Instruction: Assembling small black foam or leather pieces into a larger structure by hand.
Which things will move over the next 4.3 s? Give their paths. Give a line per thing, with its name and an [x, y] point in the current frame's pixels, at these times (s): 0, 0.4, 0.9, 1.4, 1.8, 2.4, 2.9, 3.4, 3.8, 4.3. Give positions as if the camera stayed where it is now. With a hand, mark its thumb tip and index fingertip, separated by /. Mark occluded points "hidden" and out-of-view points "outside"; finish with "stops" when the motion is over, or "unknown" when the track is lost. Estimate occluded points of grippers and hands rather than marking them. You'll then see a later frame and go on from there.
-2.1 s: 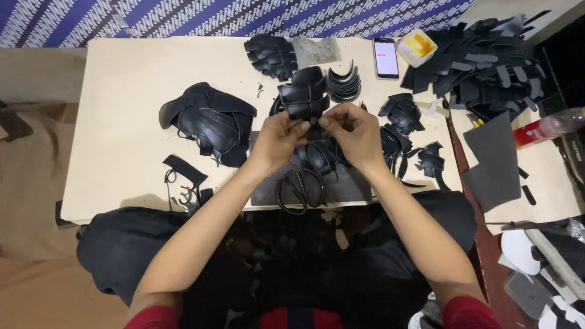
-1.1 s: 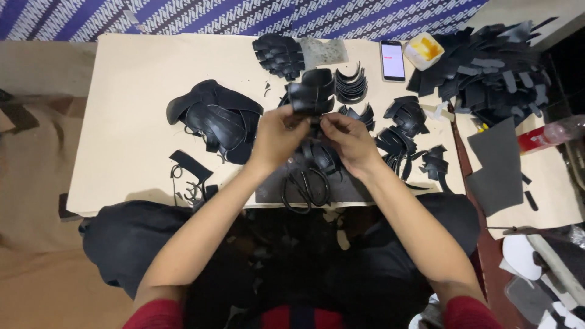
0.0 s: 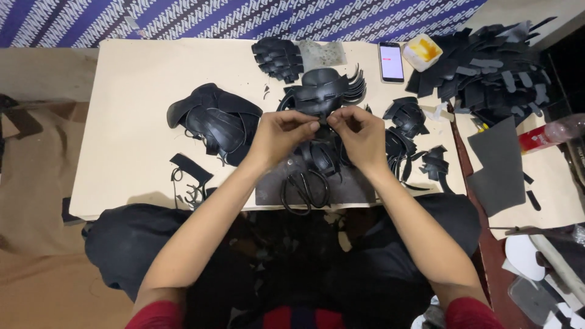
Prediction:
woven black leather sandal upper: [322, 92] [320, 88] [314, 86] [323, 86] [316, 85] [317, 84] [307, 81] [309, 91] [303, 97] [301, 101]
short black leather strip: [335, 118] [335, 122] [334, 119] [329, 119] [324, 115] [320, 115] [318, 113] [315, 109] [314, 108] [309, 111]
left hand: [319, 125]/[318, 118] [317, 120]/[316, 113] [306, 119]/[308, 113] [304, 103]/[309, 116] [308, 112]/[305, 115] [300, 111]/[303, 113] [318, 112]/[309, 111] [329, 127]/[318, 111] [318, 115]/[315, 105] [306, 107]/[304, 103]
right hand: [329, 116]/[330, 115] [353, 99]/[332, 113] [325, 122]/[326, 116] [324, 118]/[329, 112] [325, 115]/[327, 110] [324, 115]/[325, 110] [344, 104]/[331, 108] [332, 116]/[340, 121] [323, 123]/[332, 107] [311, 134]/[316, 125]

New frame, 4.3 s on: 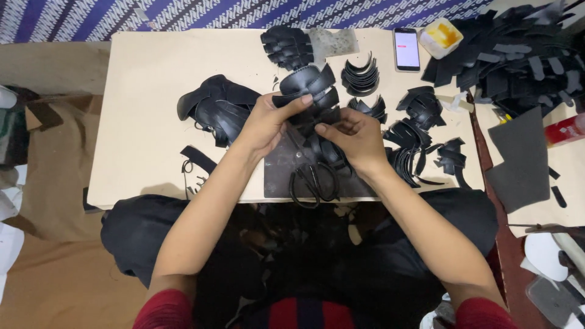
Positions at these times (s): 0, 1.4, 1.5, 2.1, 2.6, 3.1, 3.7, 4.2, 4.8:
woven black leather sandal upper: [308, 92] [300, 117] [299, 94] [289, 48] stops
tongue-shaped black leather piece: hidden hidden hidden [330, 150] [307, 125] [309, 125] [305, 137] [307, 132] [305, 137]
left hand: [313, 99]/[311, 95] [268, 90]/[264, 99] [255, 97]/[251, 95] [235, 131]/[237, 122] [302, 120]/[305, 124] [310, 133]/[308, 125] [303, 141]/[304, 132] [308, 131]/[308, 122] [305, 136]/[304, 128]
right hand: [318, 127]/[323, 117] [305, 122]/[306, 119] [305, 100]/[304, 96] [318, 129]/[319, 123] [318, 122]/[318, 123] [317, 129]/[319, 125] [305, 147]/[310, 139] [346, 94]/[346, 89] [358, 104]/[355, 65]

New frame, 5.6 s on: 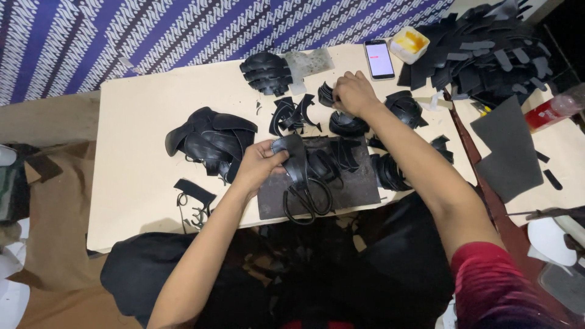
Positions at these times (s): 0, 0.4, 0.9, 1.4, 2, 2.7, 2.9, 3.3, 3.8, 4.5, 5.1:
tongue-shaped black leather piece: [293, 155] [293, 138] [301, 139] [300, 139] [304, 145] [305, 141] [305, 139] [302, 136] [304, 137] stops
curved black leather strip: [336, 97] [312, 112] [320, 133] [327, 145] [327, 141] [331, 139] [331, 141] [329, 136] [330, 137] [326, 137] [331, 133]
left hand: [291, 155]/[289, 148] [291, 138]/[287, 130] [301, 137]/[300, 129] [299, 137]/[296, 130] [302, 142]/[304, 131] [300, 139]/[305, 130] [301, 139]/[305, 128] [298, 131]/[299, 125] [305, 140]/[307, 134] [308, 136]/[304, 134] [310, 133]/[315, 132]
right hand: [335, 106]/[337, 100] [317, 122]/[316, 110] [309, 136]/[316, 122] [308, 137]/[307, 131] [311, 138]/[310, 138] [309, 133]/[311, 131] [307, 138]/[310, 131] [306, 132]/[306, 126] [308, 140]/[311, 134] stops

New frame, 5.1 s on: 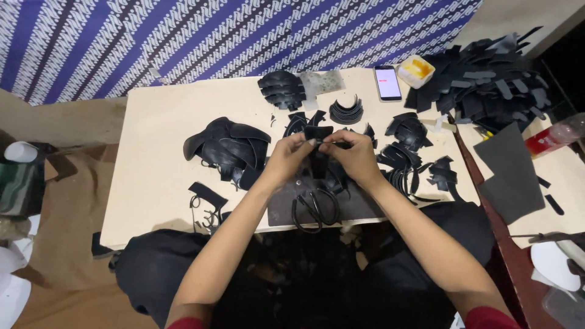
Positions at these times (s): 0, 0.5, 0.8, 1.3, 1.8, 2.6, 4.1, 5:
curved black leather strip: [339, 144] [336, 147] [334, 143] [331, 129] [323, 130] [319, 128] [313, 136] [316, 136]
left hand: [320, 143]/[324, 142] [317, 147]/[317, 143] [312, 142]/[317, 133] [307, 137]/[305, 136] [305, 137]/[299, 135] [310, 132]/[298, 127] [317, 149]/[308, 133] [310, 137]/[309, 142]
right hand: [317, 146]/[323, 141] [320, 153]/[327, 143] [320, 148]/[328, 142] [358, 117]/[331, 126] [330, 135]/[329, 135] [323, 136]/[327, 127] [327, 136]/[338, 139] [320, 140]/[325, 130]

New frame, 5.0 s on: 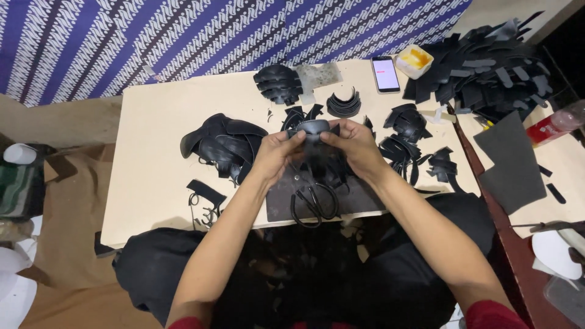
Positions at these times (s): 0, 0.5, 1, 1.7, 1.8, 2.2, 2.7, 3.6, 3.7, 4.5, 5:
tongue-shaped black leather piece: [314, 143] [292, 136] [299, 137] [309, 134] [312, 130] [313, 133] [318, 139] [319, 139] [321, 139] [319, 138] [312, 130]
curved black leather strip: [314, 131] [289, 125] [294, 126] [306, 121] [308, 117] [309, 124] [319, 128] [319, 130] [320, 129] [318, 129] [305, 121]
narrow black leather strip: hidden [353, 161] [355, 161] [345, 122] [348, 126] [345, 141] [362, 128] [363, 128] [362, 128] [363, 128] [352, 137]
left hand: [307, 132]/[307, 137] [289, 119]/[288, 125] [292, 137]/[288, 135] [305, 135]/[303, 129] [306, 133]/[306, 130] [314, 140]/[309, 131] [307, 130]/[300, 130] [309, 135]/[297, 137] [313, 134]/[300, 124] [313, 133]/[308, 128] [314, 136]/[309, 130]
right hand: [318, 135]/[322, 124] [362, 120]/[365, 115] [352, 168]/[360, 158] [351, 136]/[343, 135] [340, 131]/[336, 133] [322, 137]/[326, 130] [328, 132]/[340, 130] [328, 131]/[335, 132] [325, 129]/[333, 132] [327, 130]/[339, 136] [323, 136]/[328, 134]

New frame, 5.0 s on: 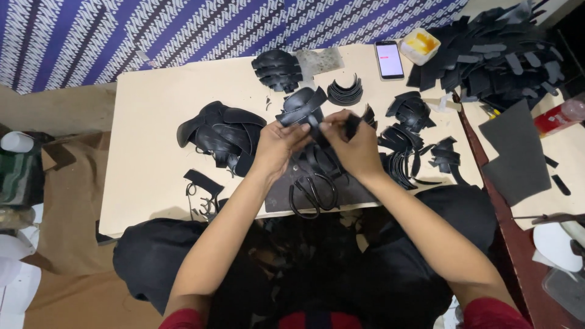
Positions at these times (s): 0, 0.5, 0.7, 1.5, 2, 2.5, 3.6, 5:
narrow black leather strip: [351, 126] [344, 132] [341, 128] [342, 127] [329, 124] [333, 125] [341, 130] [338, 133]
left hand: [311, 125]/[307, 119] [310, 132]/[306, 131] [311, 128]/[308, 122] [317, 132]/[312, 131] [310, 125]/[307, 118] [309, 134]/[306, 131] [315, 131]/[314, 125] [311, 129]/[309, 125]
right hand: [321, 125]/[326, 123] [319, 139]/[321, 133] [316, 129]/[315, 131] [316, 133]/[319, 126] [325, 127]/[322, 127] [322, 128]/[325, 120] [322, 125]/[324, 126] [320, 127]/[319, 127]

